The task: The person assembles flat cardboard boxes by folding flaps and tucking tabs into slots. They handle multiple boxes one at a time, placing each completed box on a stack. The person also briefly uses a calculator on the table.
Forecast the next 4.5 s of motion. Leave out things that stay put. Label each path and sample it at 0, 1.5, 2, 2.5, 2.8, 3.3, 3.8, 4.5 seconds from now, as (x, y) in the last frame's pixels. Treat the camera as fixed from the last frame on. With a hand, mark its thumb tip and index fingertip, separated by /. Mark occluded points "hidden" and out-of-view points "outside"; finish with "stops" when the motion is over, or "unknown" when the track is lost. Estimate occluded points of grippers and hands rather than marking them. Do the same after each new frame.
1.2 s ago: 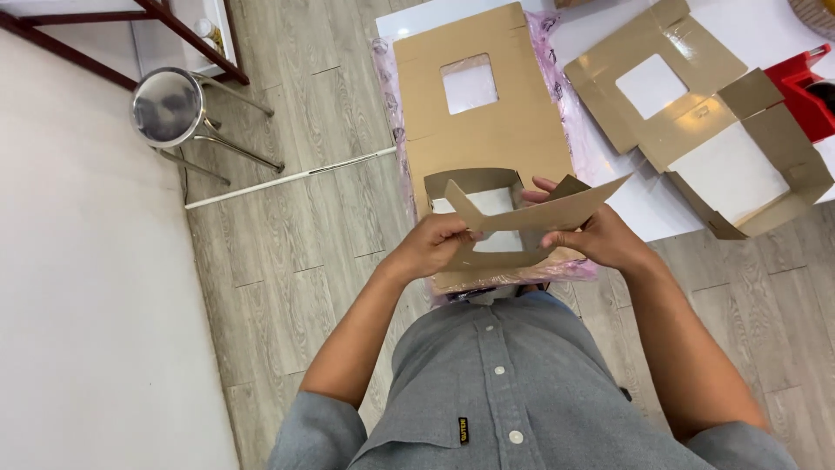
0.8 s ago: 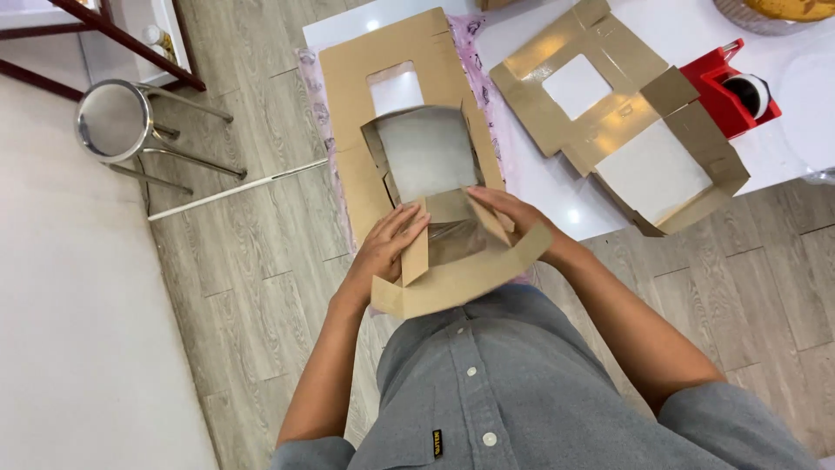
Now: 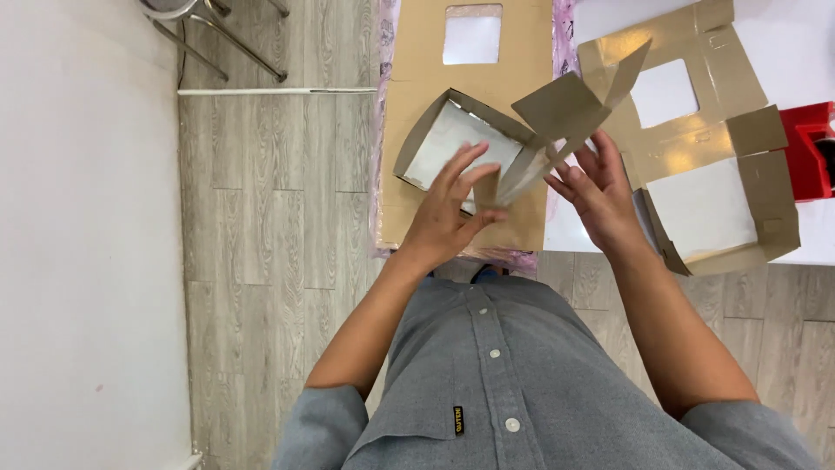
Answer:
brown cardboard window box: (509, 144) (503, 176) (537, 180) (542, 196) (541, 208) (474, 172) (451, 155) (481, 142)
left hand: (505, 215)/(497, 166) (526, 205)/(542, 197) (555, 206)/(572, 198) (565, 206)/(581, 203) (577, 206)/(582, 205) (526, 182)/(535, 174) (487, 165)/(493, 158) (501, 154)/(504, 129)
right hand: (571, 170)/(585, 121) (547, 218)/(556, 211) (577, 214)/(586, 206) (596, 211)/(600, 202) (598, 213)/(601, 211) (520, 195)/(601, 159) (510, 182)/(521, 177) (515, 158)/(525, 163)

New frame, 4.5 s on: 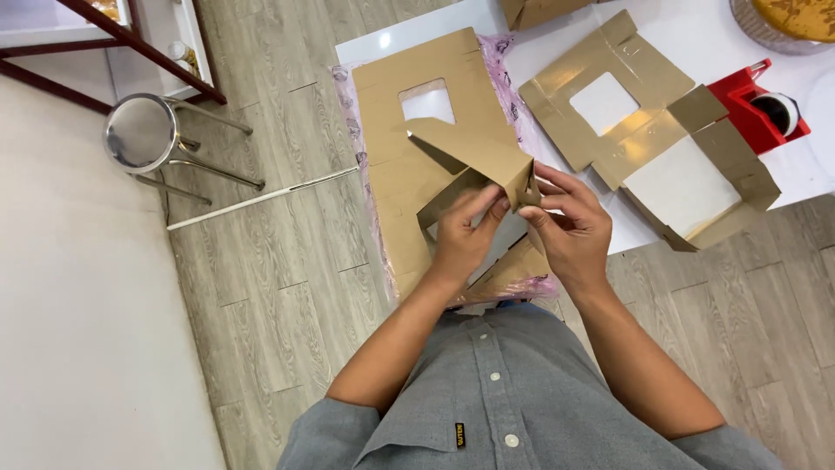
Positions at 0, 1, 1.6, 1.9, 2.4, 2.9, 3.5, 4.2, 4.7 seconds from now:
brown cardboard window box: (485, 198) (501, 229) (476, 227) (449, 239) (445, 230) (459, 224) (469, 209) (492, 200) (509, 181)
left hand: (505, 203)/(501, 182) (441, 247)/(414, 247) (420, 217)/(422, 227) (402, 212)/(404, 204) (413, 228)/(410, 217) (419, 214)/(415, 205) (435, 202)/(433, 195) (444, 213)/(430, 183) (455, 203)/(433, 177)
right hand: (520, 204)/(531, 205) (568, 151)/(561, 122) (455, 209)/(461, 209) (442, 216)/(453, 207) (434, 231)/(450, 233) (430, 222)/(447, 229) (442, 208)/(449, 210) (453, 200)/(447, 204) (478, 235)/(464, 211)

